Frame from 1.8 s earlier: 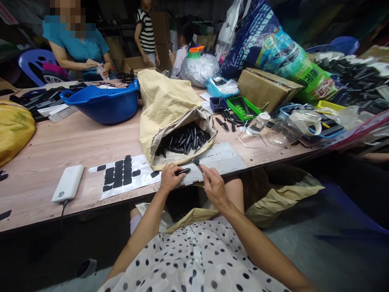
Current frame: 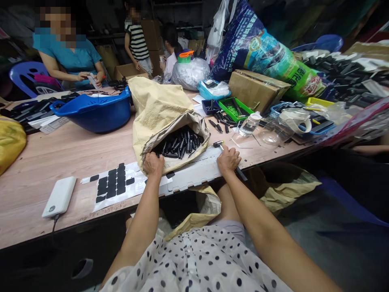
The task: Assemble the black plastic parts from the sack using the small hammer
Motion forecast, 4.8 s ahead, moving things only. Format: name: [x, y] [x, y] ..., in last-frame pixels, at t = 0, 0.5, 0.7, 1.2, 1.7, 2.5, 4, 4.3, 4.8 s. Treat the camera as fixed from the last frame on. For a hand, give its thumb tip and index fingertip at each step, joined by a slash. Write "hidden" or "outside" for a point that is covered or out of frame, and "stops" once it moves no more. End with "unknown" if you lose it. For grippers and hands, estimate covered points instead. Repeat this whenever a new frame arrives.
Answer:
small hammer: [230, 161] [231, 160] [231, 160] [230, 158] [196, 185] [208, 173] [230, 160] stops
left hand: [160, 155]/[159, 156] [173, 168]/[171, 168] [177, 177]/[177, 176] [177, 178]/[178, 174] [178, 177]/[180, 173] [179, 177]/[180, 173] [153, 148]/[152, 143] [152, 150]/[148, 149] [156, 154]/[149, 147]
right hand: [223, 152]/[222, 148] [223, 152]/[222, 147] [224, 152]/[223, 147] [225, 153]/[224, 148] [192, 181]/[183, 173] [206, 168]/[200, 161] [222, 152]/[220, 147] stops

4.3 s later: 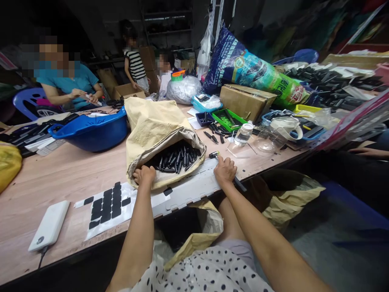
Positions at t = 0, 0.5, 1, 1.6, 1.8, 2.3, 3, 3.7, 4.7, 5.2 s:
small hammer: [228, 171] [228, 171] [228, 170] [229, 170] [229, 170] [229, 171] [228, 168] [202, 207] [227, 170] [224, 170]
black plastic part: hidden hidden hidden hidden hidden [175, 172] [179, 193] [178, 192] [178, 192] [188, 224]
left hand: [150, 165]/[145, 164] [153, 169]/[147, 162] [162, 175]/[159, 163] [195, 181]/[199, 179] [193, 184]/[199, 182] [175, 174]/[175, 171] [180, 194]/[180, 190] [179, 194]/[181, 193] [180, 194]/[179, 192] [187, 222]/[187, 219]
right hand: [219, 163]/[217, 158] [219, 163]/[217, 158] [219, 163]/[218, 158] [220, 163]/[218, 158] [220, 162]/[218, 158] [220, 163]/[219, 158] [222, 165]/[219, 159] [191, 199]/[182, 192] [220, 163]/[215, 157] [215, 164]/[213, 157]

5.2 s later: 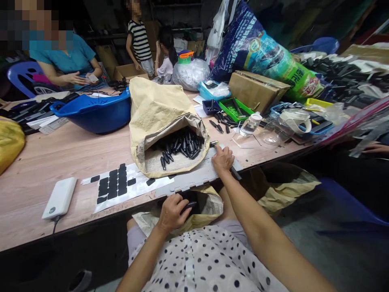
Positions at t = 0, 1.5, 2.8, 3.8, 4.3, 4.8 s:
black plastic part: hidden hidden hidden hidden [179, 148] [183, 166]
left hand: [188, 204]/[188, 202] [181, 177]/[182, 174] [181, 177]/[182, 174] [186, 179]/[185, 178] [182, 150]/[180, 149] [181, 171]/[180, 170]

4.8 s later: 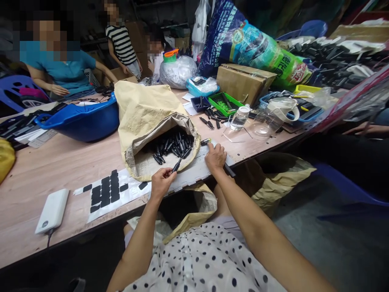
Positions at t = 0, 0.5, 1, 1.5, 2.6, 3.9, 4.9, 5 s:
small hammer: [218, 157] [219, 157] [220, 157] [220, 157] [199, 179] [219, 154] [221, 159] [221, 159]
black plastic part: [176, 166] [178, 174] stops
left hand: [175, 172]/[174, 170] [174, 180]/[177, 175] [174, 180]/[177, 175] [172, 180]/[174, 175] [175, 180]/[176, 176] [175, 181]/[177, 176] [176, 179]/[175, 181] [176, 179]/[176, 180]
right hand: [210, 150]/[208, 145] [211, 150]/[209, 145] [211, 151]/[210, 145] [211, 151]/[210, 145] [193, 174]/[187, 167] [215, 152]/[212, 144] stops

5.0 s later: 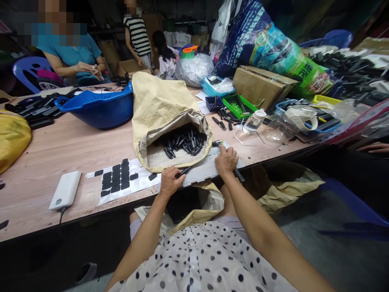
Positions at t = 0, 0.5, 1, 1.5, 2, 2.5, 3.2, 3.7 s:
small hammer: [229, 161] [228, 161] [228, 160] [228, 161] [206, 177] [199, 183] [208, 174] [228, 157]
black plastic part: hidden hidden [166, 154] [178, 166] [183, 171] stops
left hand: [183, 175]/[182, 176] [182, 183]/[182, 181] [168, 156]/[165, 159] [177, 170]/[178, 168] [183, 175]/[182, 171] stops
right hand: [221, 153]/[220, 148] [221, 153]/[219, 148] [220, 153]/[218, 148] [221, 153]/[219, 147] [201, 172]/[195, 165] [192, 178]/[184, 171] [205, 168]/[199, 161] [222, 149]/[219, 144]

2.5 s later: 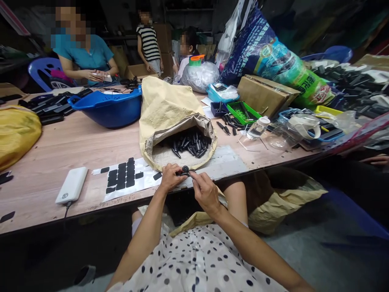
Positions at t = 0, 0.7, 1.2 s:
small hammer: [202, 185] [211, 177] [231, 161]
right hand: [195, 180]/[187, 172] [209, 171]/[202, 163] [225, 153]/[222, 148]

